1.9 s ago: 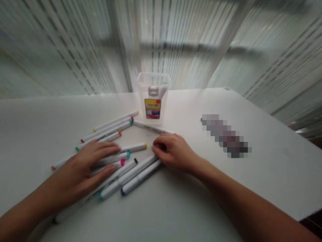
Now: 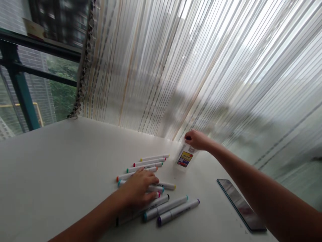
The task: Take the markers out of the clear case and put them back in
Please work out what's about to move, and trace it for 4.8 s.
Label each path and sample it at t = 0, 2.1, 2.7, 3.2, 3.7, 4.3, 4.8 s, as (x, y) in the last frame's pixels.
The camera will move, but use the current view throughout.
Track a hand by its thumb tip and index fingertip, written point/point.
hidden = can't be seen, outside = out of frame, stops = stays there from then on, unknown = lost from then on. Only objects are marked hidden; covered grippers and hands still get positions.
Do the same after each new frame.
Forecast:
clear plastic marker case: (186, 156) (172, 195) (159, 175) (169, 182) (171, 189) (184, 208) (178, 202)
white marker with dark blue caps: (186, 143) (160, 204) (151, 157) (160, 167) (175, 180) (193, 217) (188, 212)
white marker with green caps: hidden (182, 201) (162, 156) (175, 168) (181, 181) (186, 207) (183, 203)
white marker with turquoise caps: (166, 208) hidden (165, 207) (208, 175) (203, 225) (187, 190) (179, 171)
left hand: (157, 196)/(161, 187) (172, 201)/(172, 184) (162, 195)/(159, 179) (167, 206)/(170, 195) (166, 213)/(165, 198) (169, 225)/(174, 203) (170, 229)/(178, 205)
right hand: (187, 140)/(185, 142) (181, 209)/(181, 171) (184, 201)/(178, 196) (218, 172)/(217, 173) outside (196, 209)/(190, 209) (187, 186)/(183, 186)

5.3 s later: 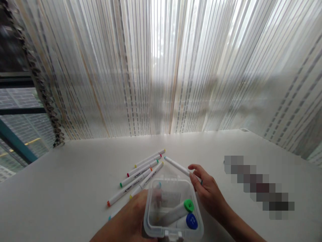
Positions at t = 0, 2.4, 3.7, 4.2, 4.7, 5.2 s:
clear plastic marker case: (173, 212) (172, 219) (174, 214) (177, 210) stops
white marker with dark blue caps: (184, 223) (192, 209) hidden (191, 216) stops
white marker with green caps: (177, 212) hidden hidden (182, 207) (179, 207) (175, 211)
white marker with turquoise caps: (182, 169) (166, 197) (161, 197) (161, 198) (161, 195) (161, 195)
white marker with purple caps: hidden (167, 192) (166, 200) (177, 196) (173, 192) (175, 192)
left hand: outside/(176, 207) outside/(170, 212) outside/(167, 218) outside/(171, 213) outside/(168, 218) outside/(171, 211)
right hand: (190, 171)/(187, 170) (153, 204)/(148, 167) (166, 191)/(160, 189) (184, 187)/(182, 187) (177, 188)/(175, 198) (185, 196)/(189, 207)

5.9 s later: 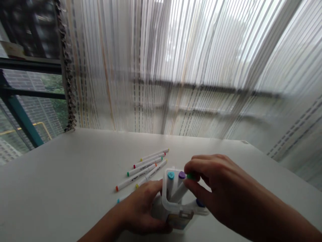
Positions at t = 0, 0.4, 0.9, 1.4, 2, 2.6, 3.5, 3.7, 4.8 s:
clear plastic marker case: (181, 203) (182, 200) (177, 203) (182, 197) (181, 196) (180, 193) stops
white marker with dark blue caps: (196, 204) (195, 204) (194, 204) (194, 204) (191, 205) (190, 201) stops
white marker with green caps: (182, 189) (187, 186) (179, 189) (176, 193) (175, 195) (174, 192) stops
white marker with turquoise caps: (170, 184) (171, 197) (171, 197) (169, 200) (166, 203) (166, 200) stops
white marker with purple caps: (180, 180) (170, 184) (170, 184) (168, 185) (166, 186) (165, 184) stops
left hand: (169, 228)/(177, 199) (169, 226)/(176, 200) (168, 226)/(174, 204) (170, 229)/(179, 201) (172, 224)/(182, 194) (170, 218)/(181, 188) (169, 221)/(179, 189) (168, 219)/(180, 189) (170, 221)/(178, 193)
right hand: (189, 179)/(194, 191) (191, 171)/(196, 181) (180, 180)/(180, 189) (197, 164)/(194, 171) (189, 172)/(186, 188) (189, 172)/(188, 188) stops

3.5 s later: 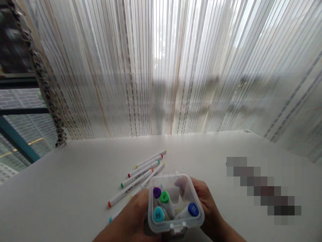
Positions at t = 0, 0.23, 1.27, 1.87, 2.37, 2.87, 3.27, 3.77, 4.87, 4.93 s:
left hand: (165, 239)/(175, 199) (164, 238)/(175, 199) (165, 241)/(174, 204) (165, 237)/(175, 204) (170, 234)/(179, 205) (163, 239)/(173, 204) (165, 238)/(174, 205) (165, 237)/(174, 208) (165, 240)/(173, 205) (165, 240)/(173, 206)

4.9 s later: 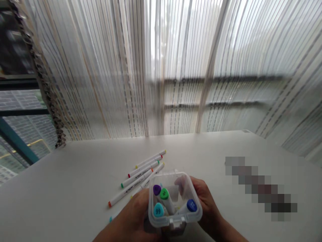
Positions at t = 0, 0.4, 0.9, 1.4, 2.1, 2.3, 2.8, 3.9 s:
left hand: (165, 239)/(173, 205) (165, 238)/(174, 207) (163, 237)/(172, 202) (163, 235)/(172, 197) (164, 235)/(174, 194) (164, 235)/(175, 196) (163, 233)/(174, 196) (164, 235)/(173, 193)
right hand: (183, 176)/(187, 196) (182, 176)/(186, 196) (175, 190)/(166, 188) (170, 201)/(164, 197) (168, 208)/(162, 195) (169, 207)/(162, 196) (168, 209)/(162, 196) (168, 208)/(164, 200)

